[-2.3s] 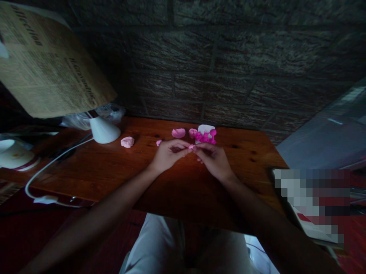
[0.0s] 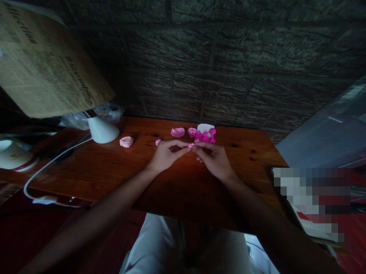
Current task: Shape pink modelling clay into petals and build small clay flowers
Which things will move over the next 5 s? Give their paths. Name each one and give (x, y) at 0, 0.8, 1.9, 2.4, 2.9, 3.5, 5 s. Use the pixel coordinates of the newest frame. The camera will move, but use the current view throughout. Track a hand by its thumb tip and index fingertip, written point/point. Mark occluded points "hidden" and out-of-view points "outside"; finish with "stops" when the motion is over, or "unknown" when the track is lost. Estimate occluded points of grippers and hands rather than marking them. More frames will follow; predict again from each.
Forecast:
left hand: (191, 149)/(191, 147) (192, 149)/(192, 147) (191, 149)/(190, 145) (191, 149)/(192, 144) (192, 148)/(191, 144) (191, 147)/(191, 142) (172, 143)/(168, 131)
right hand: (192, 146)/(189, 148) (192, 146)/(189, 149) (190, 148)/(188, 144) (191, 146)/(190, 143) (191, 144)/(189, 144) (190, 146)/(188, 142) (189, 154)/(187, 149)

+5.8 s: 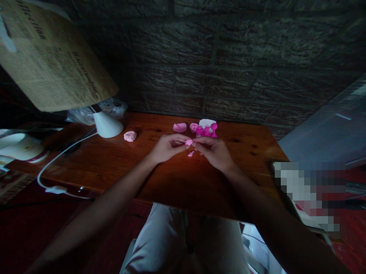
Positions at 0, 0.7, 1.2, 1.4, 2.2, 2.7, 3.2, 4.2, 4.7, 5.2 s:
small pink clay lump: (189, 142) (190, 146) (191, 140) (189, 141) (190, 140) (188, 141) (190, 140) (186, 145) (173, 135) (162, 138)
tiny pink clay petal piece: hidden hidden hidden hidden hidden hidden hidden (195, 142) (203, 134) (198, 136)
left hand: (189, 148)/(191, 142) (192, 151)/(194, 147) (191, 144)/(191, 138) (191, 146)/(190, 140) (192, 142)/(191, 138) (193, 145)/(190, 141) (190, 141)/(189, 138) (190, 147)/(189, 148) (178, 135)/(179, 133) (164, 139)/(168, 139)
right hand: (191, 145)/(188, 144) (193, 149)/(189, 149) (192, 144)/(189, 138) (192, 144)/(188, 140) (194, 141)/(192, 139) (192, 146)/(189, 144) (193, 140)/(193, 140) (195, 143)/(195, 141) (205, 130)/(203, 133) (201, 136)/(198, 135)

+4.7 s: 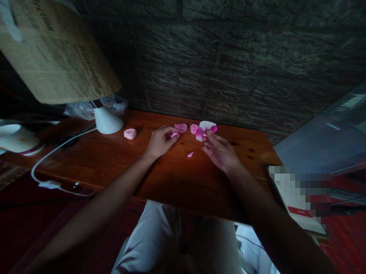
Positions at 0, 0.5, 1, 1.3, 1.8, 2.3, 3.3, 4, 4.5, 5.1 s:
small pink clay lump: (174, 135) (163, 137) hidden hidden hidden hidden hidden (161, 137) stops
tiny pink clay petal piece: (204, 135) (200, 137) (202, 137) (201, 138) (198, 143) (192, 141) (201, 137) (188, 132) (180, 129) (202, 134)
left hand: (179, 135)/(180, 133) (165, 138)/(169, 138) (183, 145)/(187, 141) (183, 143)/(187, 139) (191, 145)/(192, 139) (192, 143)/(193, 142) (183, 126)/(181, 127) (150, 115)/(147, 115) (164, 120)/(160, 117) (204, 130)/(200, 126)
right hand: (207, 132)/(204, 135) (203, 138)/(199, 136) (205, 134)/(200, 139) (202, 137)/(200, 134) (200, 142)/(194, 141) (197, 141)/(192, 142) (203, 138)/(202, 137) (162, 135)/(157, 139) (177, 130)/(173, 131) (200, 133)/(196, 129)

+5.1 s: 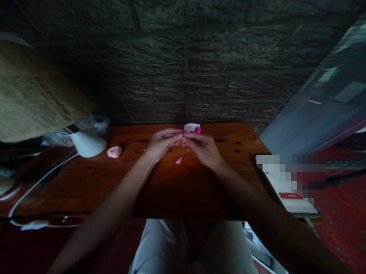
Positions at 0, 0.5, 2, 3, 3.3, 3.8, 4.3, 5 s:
small pink clay flower bud: (179, 161) (179, 161) (182, 148) (172, 138) (174, 139) stops
left hand: (184, 135)/(181, 131) (181, 142)/(181, 137) (182, 152)/(185, 151) (176, 143)/(175, 139) (179, 143)/(178, 135) (181, 144)/(179, 139) stops

